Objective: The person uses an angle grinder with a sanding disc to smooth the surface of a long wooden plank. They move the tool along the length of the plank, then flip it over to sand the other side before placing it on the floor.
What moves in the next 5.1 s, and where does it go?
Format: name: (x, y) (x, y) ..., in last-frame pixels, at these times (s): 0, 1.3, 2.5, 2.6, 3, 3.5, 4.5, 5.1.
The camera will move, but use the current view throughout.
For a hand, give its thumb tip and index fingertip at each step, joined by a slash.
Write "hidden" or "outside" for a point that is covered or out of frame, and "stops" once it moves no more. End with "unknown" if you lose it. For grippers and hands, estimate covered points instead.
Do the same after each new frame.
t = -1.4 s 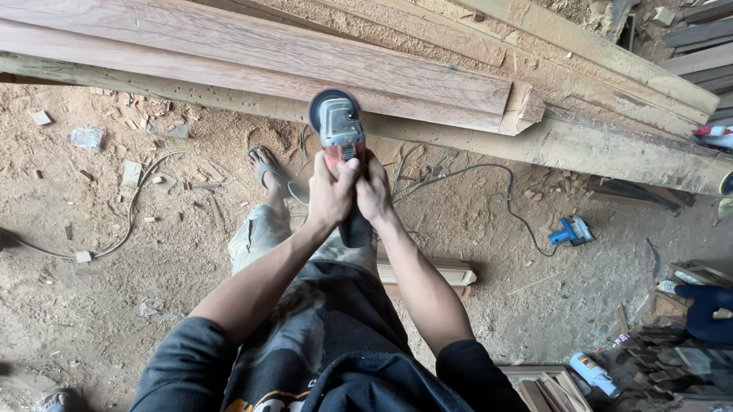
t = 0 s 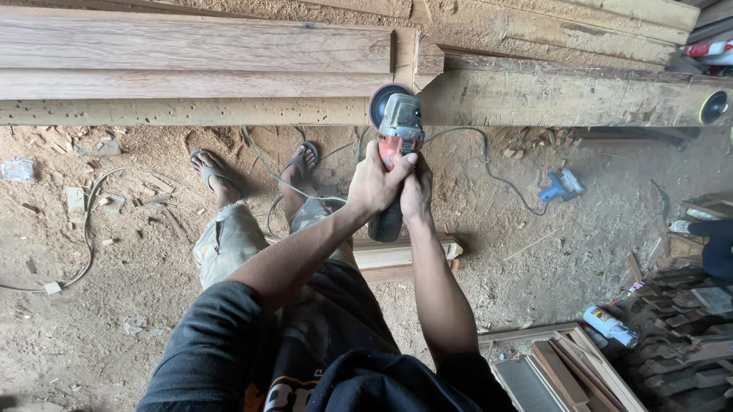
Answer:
red and grey angle grinder: (396, 154) (351, 145) (243, 149) (226, 149) (130, 155) (251, 151) (364, 149) (362, 142)
left hand: (413, 162)/(387, 163) (364, 154)/(345, 157) (253, 153)/(246, 159) (230, 153)/(227, 158) (131, 156)/(142, 166) (259, 154)/(250, 158) (377, 153)/(356, 160) (378, 146)/(356, 152)
right hand: (405, 158)/(398, 159) (356, 148)/(351, 140) (243, 153)/(251, 152) (229, 155)/(239, 150) (136, 151)/(142, 149) (255, 154)/(262, 146) (369, 154)/(366, 156) (365, 145)/(362, 144)

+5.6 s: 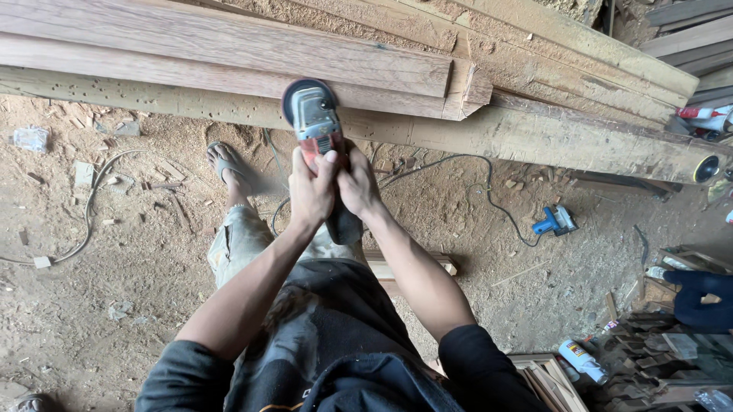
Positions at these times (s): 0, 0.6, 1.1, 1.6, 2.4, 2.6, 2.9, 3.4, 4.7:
red and grey angle grinder: (322, 151) (380, 157) (418, 160) (410, 159) (310, 152) (365, 157) (416, 164) (472, 178) (321, 85)
long pinkish wooden plank: (218, 51) (218, 51) (218, 51) (218, 51) (218, 51) (218, 51) (218, 51) (218, 51) (165, 49)
left hand: (334, 157)/(318, 163) (395, 164)/(371, 166) (435, 168)/(408, 172) (428, 166)/(400, 168) (323, 158)/(308, 165) (379, 164)/(359, 167) (435, 173)/(408, 172) (484, 191)/(460, 183) (215, 67)/(215, 66)
right hand: (328, 154)/(321, 146) (383, 159)/(379, 155) (418, 164)/(416, 165) (412, 163)/(409, 162) (316, 156)/(308, 148) (369, 161)/(364, 155) (414, 165)/(415, 160) (477, 175)/(474, 173) (328, 102)/(333, 60)

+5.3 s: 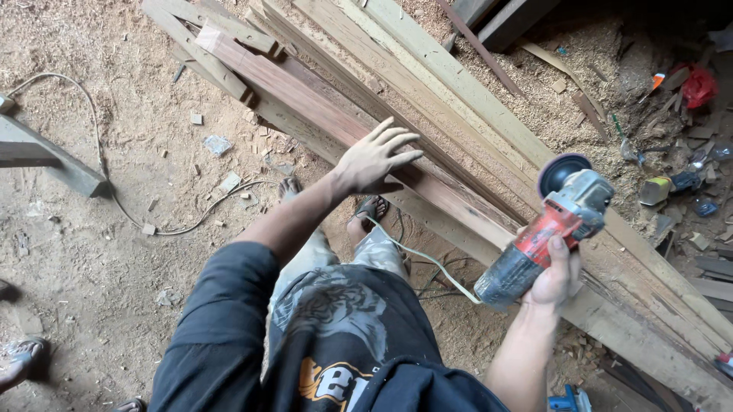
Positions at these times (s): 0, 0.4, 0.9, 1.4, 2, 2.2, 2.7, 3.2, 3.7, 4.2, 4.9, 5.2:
red and grey angle grinder: (546, 235) (367, 178) (270, 129) (268, 122) (293, 143) (313, 158) (362, 194) (415, 229) (462, 259) (506, 288) (562, 318) (570, 329)
left hand: (402, 192)/(420, 161) (357, 196)/(364, 191) (274, 121)/(274, 137) (261, 113)/(266, 130) (294, 136)/(293, 150) (316, 155)/(311, 165) (372, 196)/(356, 201) (431, 236)/(406, 234) (484, 272)/(455, 266) (528, 303)/(495, 292) (587, 337)/(548, 320) (597, 348)/(556, 327)
right hand: (553, 243)/(553, 228) (357, 174)/(374, 173) (280, 134)/(277, 134) (283, 129)/(280, 131) (303, 148)/(302, 148) (324, 164)/(320, 164) (370, 200)/(362, 201) (421, 235)/(411, 234) (470, 268)/(462, 258) (512, 298)/(502, 286) (567, 327)/(553, 316) (576, 339)/(561, 327)

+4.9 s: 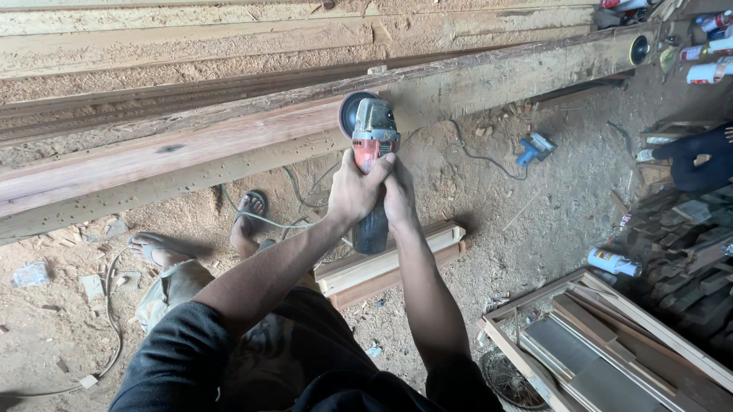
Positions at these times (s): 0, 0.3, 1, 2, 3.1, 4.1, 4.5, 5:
red and grey angle grinder: (373, 160) (393, 160) (300, 191) (31, 277) outside (226, 211) (321, 183) (388, 164)
left hand: (395, 164)/(368, 173) (415, 162)/(385, 168) (309, 197)/(297, 205) (15, 279)/(56, 272) outside (232, 210)/(231, 218) (335, 180)/(320, 191) (411, 163)/(385, 175)
right hand: (386, 163)/(373, 162) (406, 163)/(391, 163) (320, 191)/(312, 186) (27, 272)/(46, 274) outside (238, 212)/(237, 207) (332, 180)/(327, 178) (397, 163)/(385, 160)

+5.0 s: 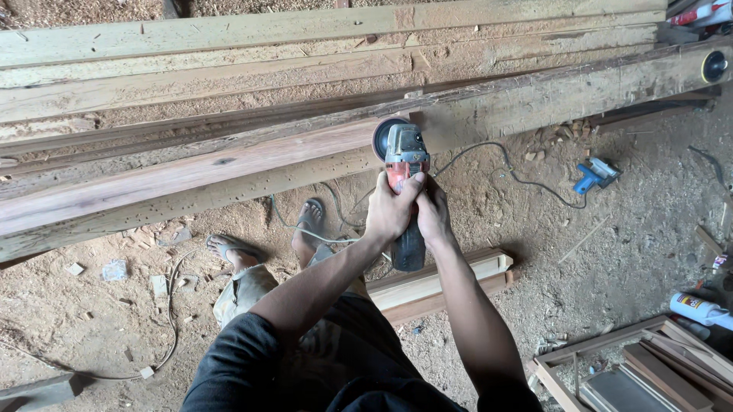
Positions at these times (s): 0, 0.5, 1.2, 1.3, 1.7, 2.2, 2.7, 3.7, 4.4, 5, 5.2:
red and grey angle grinder: (405, 183) (411, 183) (312, 196) (292, 201) (203, 216) (104, 233) (125, 213) (489, 201) (512, 152) (478, 100) (497, 100)
left hand: (423, 182)/(402, 193) (436, 177)/(412, 186) (292, 202)/(292, 211) (264, 207)/(268, 216) (143, 231)/(168, 237) (11, 257)/(62, 255) (50, 245)/(75, 242) (541, 228)/(498, 206) (573, 149)/(525, 150) (516, 83)/(503, 92) (536, 85)/(522, 92)
right hand: (415, 182)/(405, 180) (422, 180)/(413, 175) (311, 199)/(307, 199) (282, 203)/(281, 203) (153, 226)/(165, 231) (7, 267)/(27, 264) (45, 239)/(51, 239) (504, 210)/(497, 197) (543, 146)/(534, 140) (525, 115)/(500, 111) (553, 115)/(526, 121)

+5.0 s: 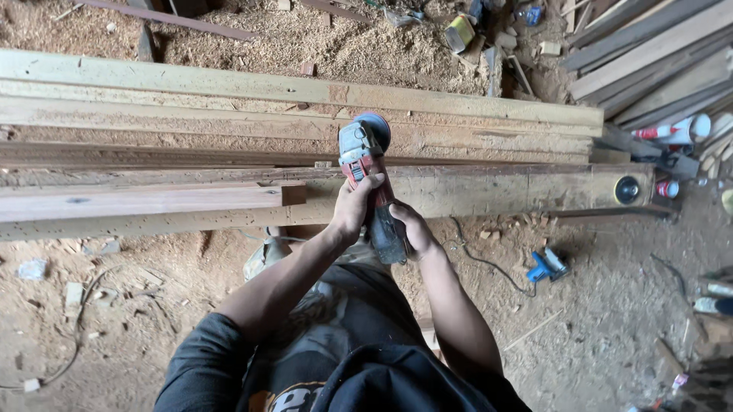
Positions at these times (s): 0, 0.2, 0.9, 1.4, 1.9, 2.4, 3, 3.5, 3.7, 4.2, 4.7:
red and grey angle grinder: (372, 187) (395, 189) (382, 190) (380, 188) (385, 189) (381, 188) (393, 202) (394, 206) (394, 206) (394, 206) hidden
long pinkish wooden plank: (114, 203) (114, 203) (135, 196) (134, 217) (167, 230) (161, 227) (186, 224) (199, 219) (168, 212) (112, 198) (111, 189)
left hand: (384, 183)/(377, 187) (409, 186)/(406, 189) (264, 189)/(240, 222) (267, 207)/(233, 233) (308, 239)/(288, 254) (311, 239)/(270, 262) (321, 248)/(277, 270) (315, 311)/(272, 313) (295, 345)/(254, 339) (237, 392)/(238, 387) (248, 380)/(249, 388)
right hand: (386, 213)/(373, 203) (416, 218)/(399, 217) (408, 223)/(410, 187) (402, 226)/(404, 187) (397, 225)/(400, 186) (399, 225)/(403, 186) (403, 258)/(402, 231) (298, 310)/(297, 298) (270, 348)/(273, 329) (233, 386)/(250, 361) (204, 346)/(216, 315)

